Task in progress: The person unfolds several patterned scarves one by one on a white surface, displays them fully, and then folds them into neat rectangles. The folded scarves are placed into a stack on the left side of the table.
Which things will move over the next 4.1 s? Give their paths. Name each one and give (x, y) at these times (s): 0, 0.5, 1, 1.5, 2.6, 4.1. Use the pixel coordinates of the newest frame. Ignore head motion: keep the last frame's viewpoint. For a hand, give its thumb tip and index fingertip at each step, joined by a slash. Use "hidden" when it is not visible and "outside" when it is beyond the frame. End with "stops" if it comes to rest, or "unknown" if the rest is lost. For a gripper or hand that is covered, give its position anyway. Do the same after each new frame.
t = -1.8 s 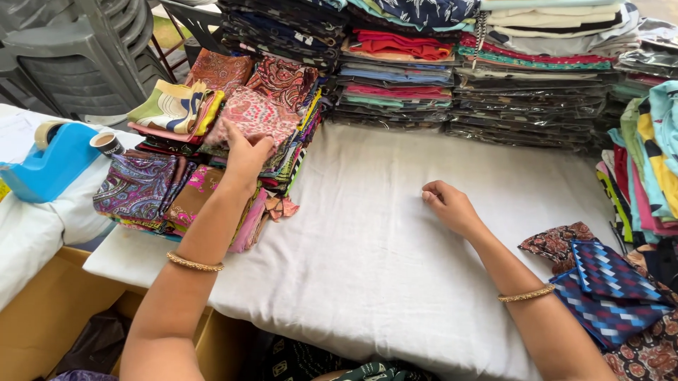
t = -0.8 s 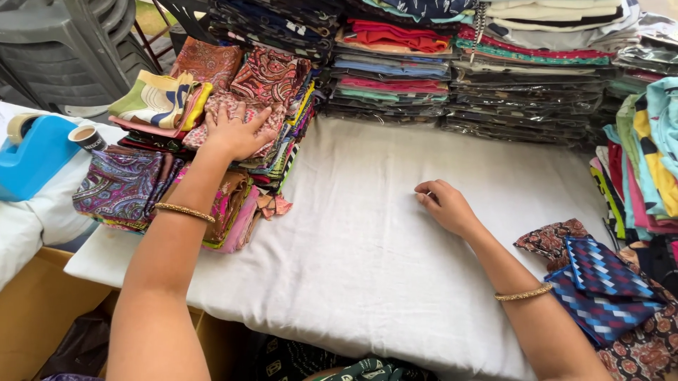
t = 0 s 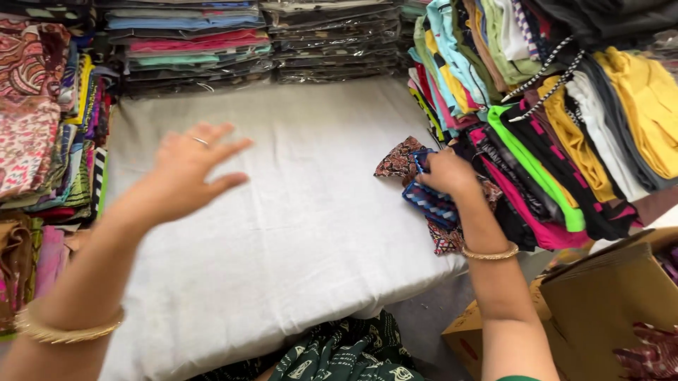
blue geometric patterned scarf: (430, 194) (325, 136) (271, 163) (275, 157) (278, 137) (269, 148)
left hand: (246, 177)/(250, 141) (320, 160)/(311, 100) (231, 143)/(220, 123) (229, 148)/(223, 128) (205, 100)/(206, 88) (270, 154)/(261, 132)
right hand: (421, 173)/(429, 165) (367, 88)/(362, 83) (322, 133)/(322, 131) (331, 153)/(336, 153) (334, 77)/(333, 68) (285, 148)/(286, 128)

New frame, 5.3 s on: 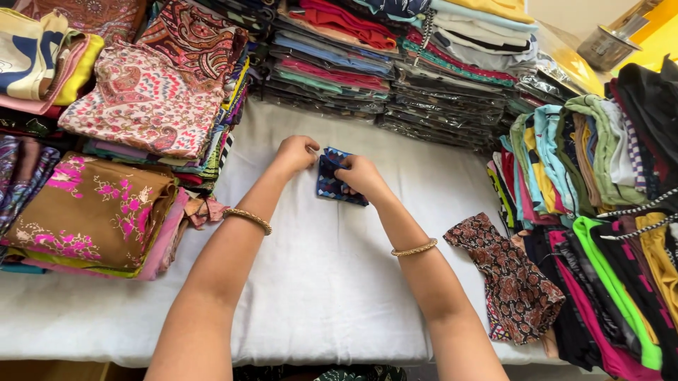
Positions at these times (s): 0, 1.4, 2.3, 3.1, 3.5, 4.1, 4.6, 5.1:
blue geometric patterned scarf: (339, 177) (337, 171) (319, 99) (4, 24) (120, 39) stops
brown and black paisley scarf: (509, 277) (509, 277) (509, 277) (509, 277) (509, 277) (501, 246) (422, 166) (407, 178)
left hand: (316, 156)/(319, 146) (330, 154)/(326, 143) (285, 94)/(304, 76) (1, 45)/outside (141, 13)/outside (402, 206)/(405, 186) (390, 119)/(396, 115) (378, 151)/(381, 145)
right hand: (337, 173)/(338, 171) (344, 161)/(359, 157) (373, 139)/(359, 142) (352, 148)/(346, 151) (355, 140)/(352, 139) (457, 227)/(459, 214) (433, 187)/(430, 179) (397, 171)/(402, 135)

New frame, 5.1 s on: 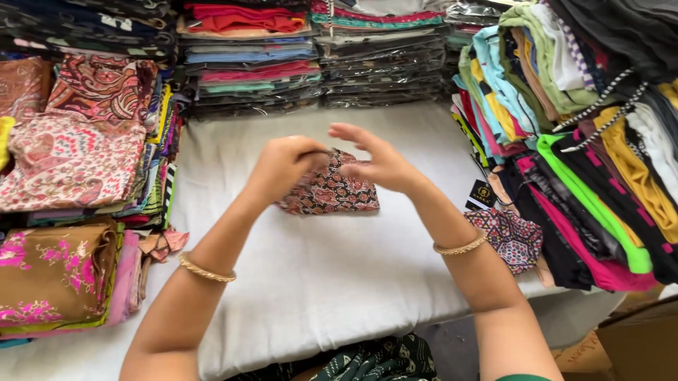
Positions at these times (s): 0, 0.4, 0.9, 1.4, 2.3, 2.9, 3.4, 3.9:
brown and black paisley scarf: (328, 188) (317, 150) (315, 128) (321, 196) (323, 182) (324, 143) (334, 161) (330, 170)
left hand: (318, 154)/(320, 145) (260, 100)/(261, 95) (242, 140)/(250, 131) (263, 215)/(267, 215) (270, 160)/(268, 153) (247, 124)/(257, 111) (310, 144)/(316, 140) (317, 156)/(331, 146)
right hand: (342, 170)/(337, 130) (387, 121)/(386, 114) (408, 145)/(403, 138) (407, 201)/(401, 200) (370, 152)/(373, 145) (412, 114)/(410, 103) (351, 128)/(353, 121) (334, 139)/(332, 130)

